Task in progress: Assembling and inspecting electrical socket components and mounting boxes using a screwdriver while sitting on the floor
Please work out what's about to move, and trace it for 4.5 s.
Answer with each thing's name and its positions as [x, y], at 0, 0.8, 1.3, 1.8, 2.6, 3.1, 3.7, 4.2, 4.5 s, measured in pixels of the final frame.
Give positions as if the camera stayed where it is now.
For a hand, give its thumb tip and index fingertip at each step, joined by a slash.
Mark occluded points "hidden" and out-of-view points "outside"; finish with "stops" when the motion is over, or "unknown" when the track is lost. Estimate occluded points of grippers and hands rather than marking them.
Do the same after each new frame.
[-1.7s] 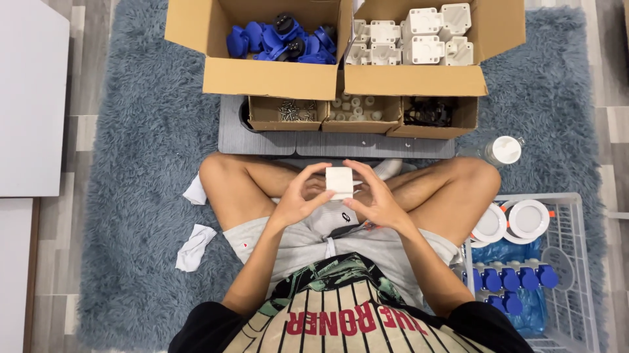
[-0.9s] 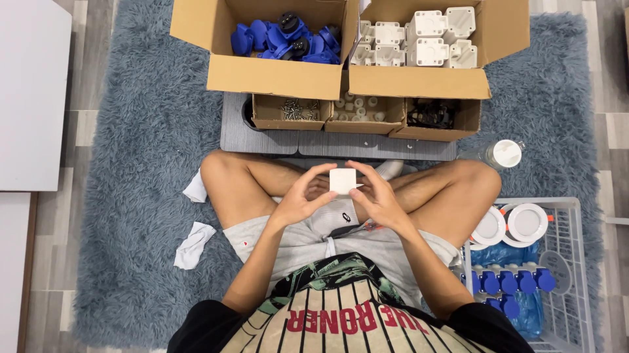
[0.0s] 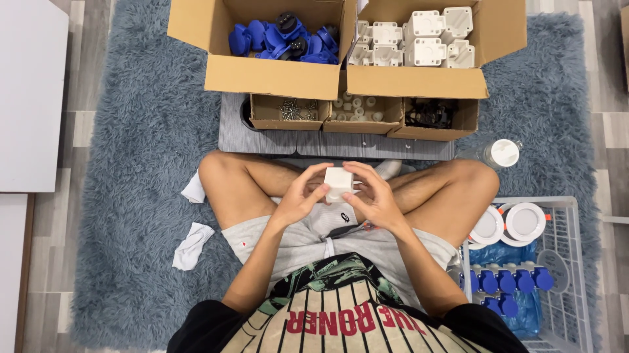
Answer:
left hand: [328, 187]/[330, 165] [336, 200]/[331, 165] [337, 201]/[338, 171] [339, 205]/[336, 168] [333, 195]/[334, 166] [337, 201]/[337, 169] [337, 201]/[335, 166] [338, 204]/[337, 171] [336, 208]/[330, 165]

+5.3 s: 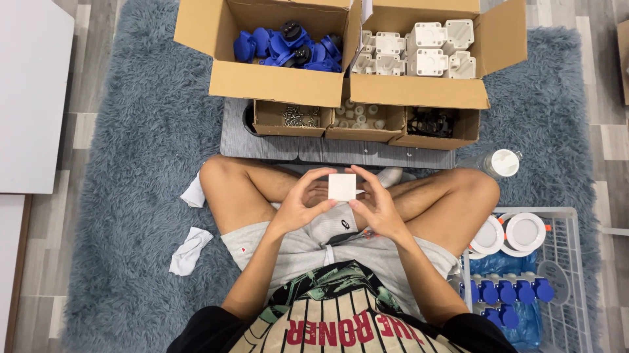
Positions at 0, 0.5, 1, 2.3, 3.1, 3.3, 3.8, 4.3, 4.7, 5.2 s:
white square mounting box: [342, 186] [342, 187] [376, 145] [390, 31] stops
left hand: [336, 203]/[333, 167] [337, 204]/[336, 175] [340, 206]/[336, 170] [337, 209]/[341, 191] [351, 195]/[352, 186] stops
right hand: [348, 203]/[352, 166] [350, 202]/[349, 172] [379, 157]/[385, 124] [433, 69]/[439, 38] [522, 280]/[550, 299] [518, 287]/[531, 314] [504, 305]/[498, 305] [491, 305]/[500, 305] [496, 306]/[489, 320] [483, 310]/[486, 319]

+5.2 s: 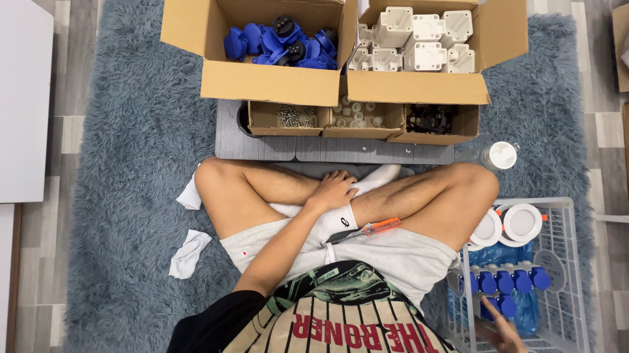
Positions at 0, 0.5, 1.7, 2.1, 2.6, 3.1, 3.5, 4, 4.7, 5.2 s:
white socket box with blue cover: [507, 305] [508, 305] [333, 155] [333, 150] stops
left hand: [356, 189]/[354, 180] [356, 190]/[353, 181] [329, 168]/[331, 151] [325, 153]/[333, 143] [333, 149]/[324, 144] [325, 151]/[331, 142] [334, 149]/[322, 144] [324, 150]/[326, 141] [326, 150]/[327, 141] [324, 151]/[331, 142]
right hand: [485, 298]/[488, 307] [504, 292]/[511, 303] [329, 174]/[333, 139] [328, 163]/[337, 133] stops

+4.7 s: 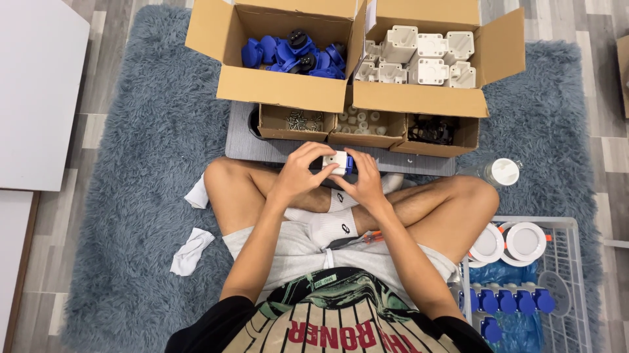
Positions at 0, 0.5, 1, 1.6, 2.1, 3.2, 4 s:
small white threaded plug: [331, 160] [331, 161] [331, 158] [333, 159] [335, 157] [365, 123] hidden
left hand: [333, 164]/[335, 156] [331, 165]/[338, 157] [334, 162]/[335, 156] [335, 161]/[338, 158] [337, 158]/[341, 151] [365, 130]/[362, 128] [363, 244]/[368, 230]

